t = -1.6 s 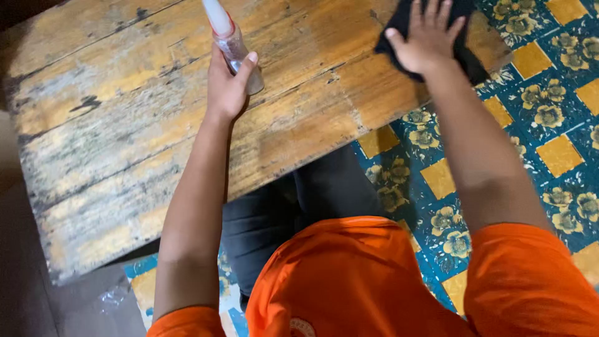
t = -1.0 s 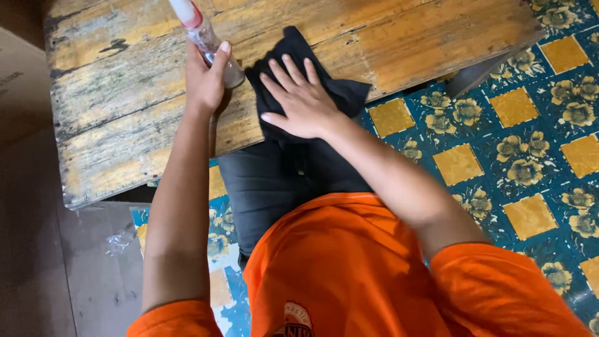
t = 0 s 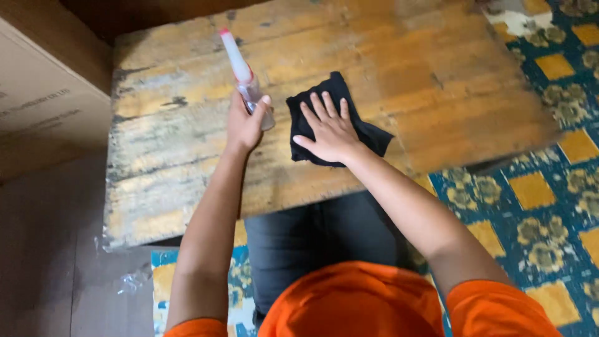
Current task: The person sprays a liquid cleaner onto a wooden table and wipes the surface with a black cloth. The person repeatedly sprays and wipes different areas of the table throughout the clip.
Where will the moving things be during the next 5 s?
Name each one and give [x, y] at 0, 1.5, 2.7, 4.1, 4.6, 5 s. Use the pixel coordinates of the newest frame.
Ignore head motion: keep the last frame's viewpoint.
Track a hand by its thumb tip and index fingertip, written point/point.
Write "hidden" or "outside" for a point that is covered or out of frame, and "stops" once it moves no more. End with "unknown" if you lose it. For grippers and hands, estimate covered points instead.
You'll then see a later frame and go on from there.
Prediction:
clear spray bottle with white and red nozzle: [247, 86] [242, 54] [199, 45] [43, 109] [56, 100] [44, 107]
black cloth: [332, 124] [291, 44] [266, 55] [199, 67] [160, 60] [145, 101]
left hand: [262, 95]/[249, 90] [254, 64]/[240, 49] [216, 41]/[203, 45] [65, 102]/[51, 104] [73, 94]/[63, 97] [64, 99]/[53, 100]
right hand: [296, 138]/[304, 105] [262, 62]/[266, 34] [240, 81]/[237, 52] [169, 87]/[174, 60] [119, 68]/[132, 49] [123, 135]/[114, 111]

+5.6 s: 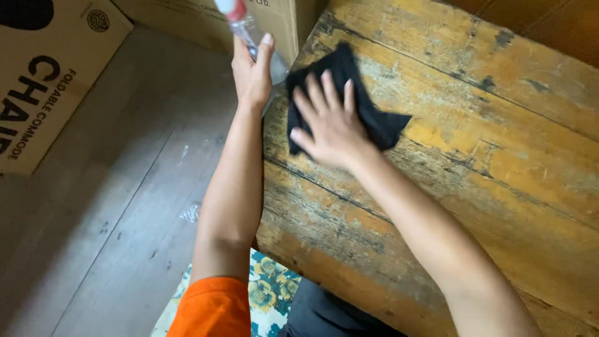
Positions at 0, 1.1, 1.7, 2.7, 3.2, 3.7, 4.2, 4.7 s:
clear spray bottle with white and red nozzle: [248, 32] [316, 60] [340, 65] [351, 80] [348, 83] [345, 79] [425, 97] [510, 91]
black cloth: [339, 105] [357, 241] [395, 236] [431, 251] [440, 257] [500, 224] [481, 296] [541, 132]
left hand: [266, 38]/[256, 24] [333, 79]/[316, 47] [354, 86]/[347, 66] [366, 98]/[354, 78] [368, 105]/[353, 86] [357, 100]/[349, 93] [439, 121]/[429, 95] [523, 112]/[507, 85]
right hand: [290, 130]/[295, 90] [319, 293]/[314, 234] [345, 272]/[360, 213] [379, 281]/[397, 221] [385, 284]/[405, 230] [438, 230]/[472, 186] [442, 293]/[455, 255] [504, 115]/[533, 86]

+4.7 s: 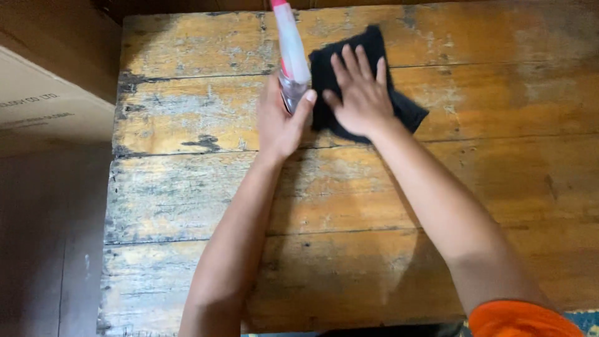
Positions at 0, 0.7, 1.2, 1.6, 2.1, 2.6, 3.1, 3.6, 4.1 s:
clear spray bottle with white and red nozzle: [295, 79] [294, 72] [294, 82] [296, 85] [293, 86] [294, 87] [295, 80] [230, 76] [239, 76]
black cloth: [359, 89] [368, 81] [414, 212] [444, 184] [414, 88] [406, 54] [415, 145] [384, 172] [342, 50]
left hand: [312, 92]/[293, 72] [316, 91]/[294, 73] [316, 98]/[296, 86] [318, 100]/[297, 85] [314, 104]/[296, 90] [315, 101]/[299, 89] [316, 103]/[296, 86] [254, 92]/[235, 79] [261, 95]/[242, 86]
right hand: [322, 91]/[334, 54] [330, 105]/[341, 59] [391, 264]/[382, 196] [397, 213]/[420, 152] [366, 106]/[389, 59] [362, 62]/[385, 27] [375, 176]/[386, 127] [346, 210]/[348, 151] [296, 62]/[315, 23]

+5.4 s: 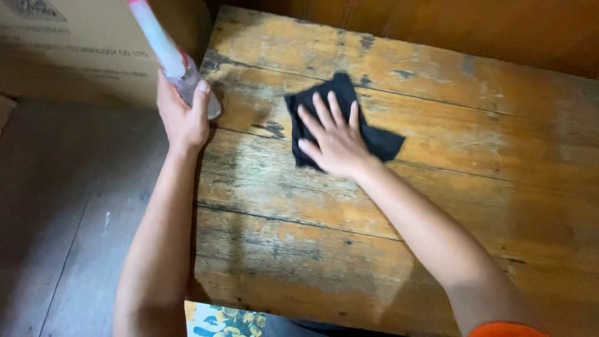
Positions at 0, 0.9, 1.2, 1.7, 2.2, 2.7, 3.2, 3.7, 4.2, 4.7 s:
clear spray bottle with white and red nozzle: [183, 73] [138, 71] [116, 92] [127, 92] [172, 97] [216, 100] [242, 105] [238, 105] [265, 97] [387, 86]
black cloth: [337, 126] [243, 72] [244, 119] [250, 259] [325, 169] [323, 195] [354, 173] [385, 146] [477, 194] [445, 193]
left hand: [202, 82]/[182, 62] [165, 79]/[154, 66] [120, 86]/[86, 75] [134, 88]/[115, 75] [187, 105]/[172, 78] [232, 116]/[222, 88] [261, 124]/[245, 101] [255, 122]/[245, 107] [278, 113]/[275, 106] [403, 104]/[389, 89]
right hand: [299, 141]/[299, 108] [210, 98]/[205, 65] [217, 151]/[204, 117] [238, 323]/[204, 286] [291, 200]/[292, 157] [289, 230]/[287, 183] [324, 203]/[321, 159] [343, 176]/[353, 134] [432, 217]/[454, 169] [404, 220]/[414, 172]

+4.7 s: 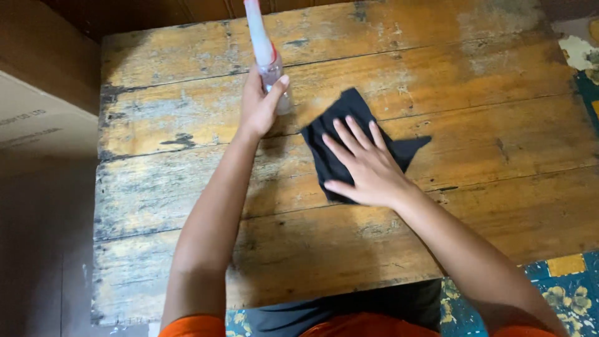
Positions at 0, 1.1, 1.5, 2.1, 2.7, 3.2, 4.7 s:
clear spray bottle with white and red nozzle: [269, 64] [287, 48] [291, 47] [353, 42] [371, 50] stops
black cloth: [356, 148] [369, 45] [404, 99] [465, 109] [454, 25] [518, 22] [494, 176]
left hand: [288, 76]/[276, 66] [304, 59]/[286, 43] [306, 65]/[292, 53] [369, 58]/[346, 39] [387, 66]/[366, 44] [390, 62]/[367, 45] [383, 68]/[364, 52]
right hand: [328, 186]/[322, 138] [330, 57]/[343, 19] [368, 130]/[376, 80] [422, 131]/[443, 89] [411, 32]/outside [482, 13]/outside [441, 197]/[467, 149]

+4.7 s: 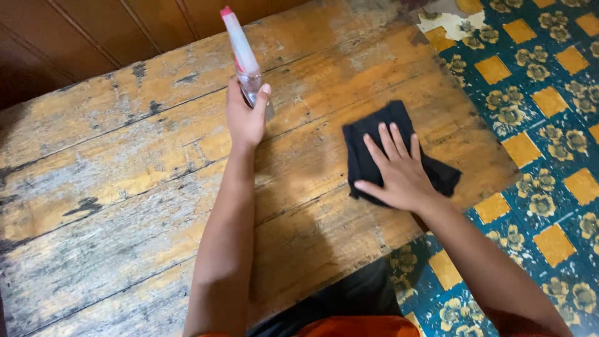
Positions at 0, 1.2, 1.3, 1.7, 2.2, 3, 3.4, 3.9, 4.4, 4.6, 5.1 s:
clear spray bottle with white and red nozzle: [249, 75] [241, 72] [236, 70] [176, 78] [145, 98] [122, 103] [104, 115] [106, 102] [110, 102] [110, 107] outside
black cloth: [393, 156] [315, 93] [319, 104] [309, 125] [255, 52] [254, 136] [234, 122] [201, 75] [211, 125] [217, 158] [170, 135]
left hand: [266, 86]/[248, 75] [257, 82]/[244, 72] [253, 81]/[242, 71] [193, 89]/[187, 78] [162, 108]/[159, 103] [143, 112]/[129, 112] [123, 117]/[110, 116] [125, 111]/[109, 104] [133, 112]/[112, 104] [132, 119]/[115, 109] outside
right hand: [357, 187]/[366, 139] [287, 124]/[286, 83] [291, 139]/[289, 97] [281, 162]/[278, 117] [218, 71]/[228, 37] [235, 182]/[225, 135] [203, 158]/[204, 113] [161, 95]/[168, 58] [193, 168]/[184, 128] [202, 202]/[186, 163] [149, 175]/[139, 136]

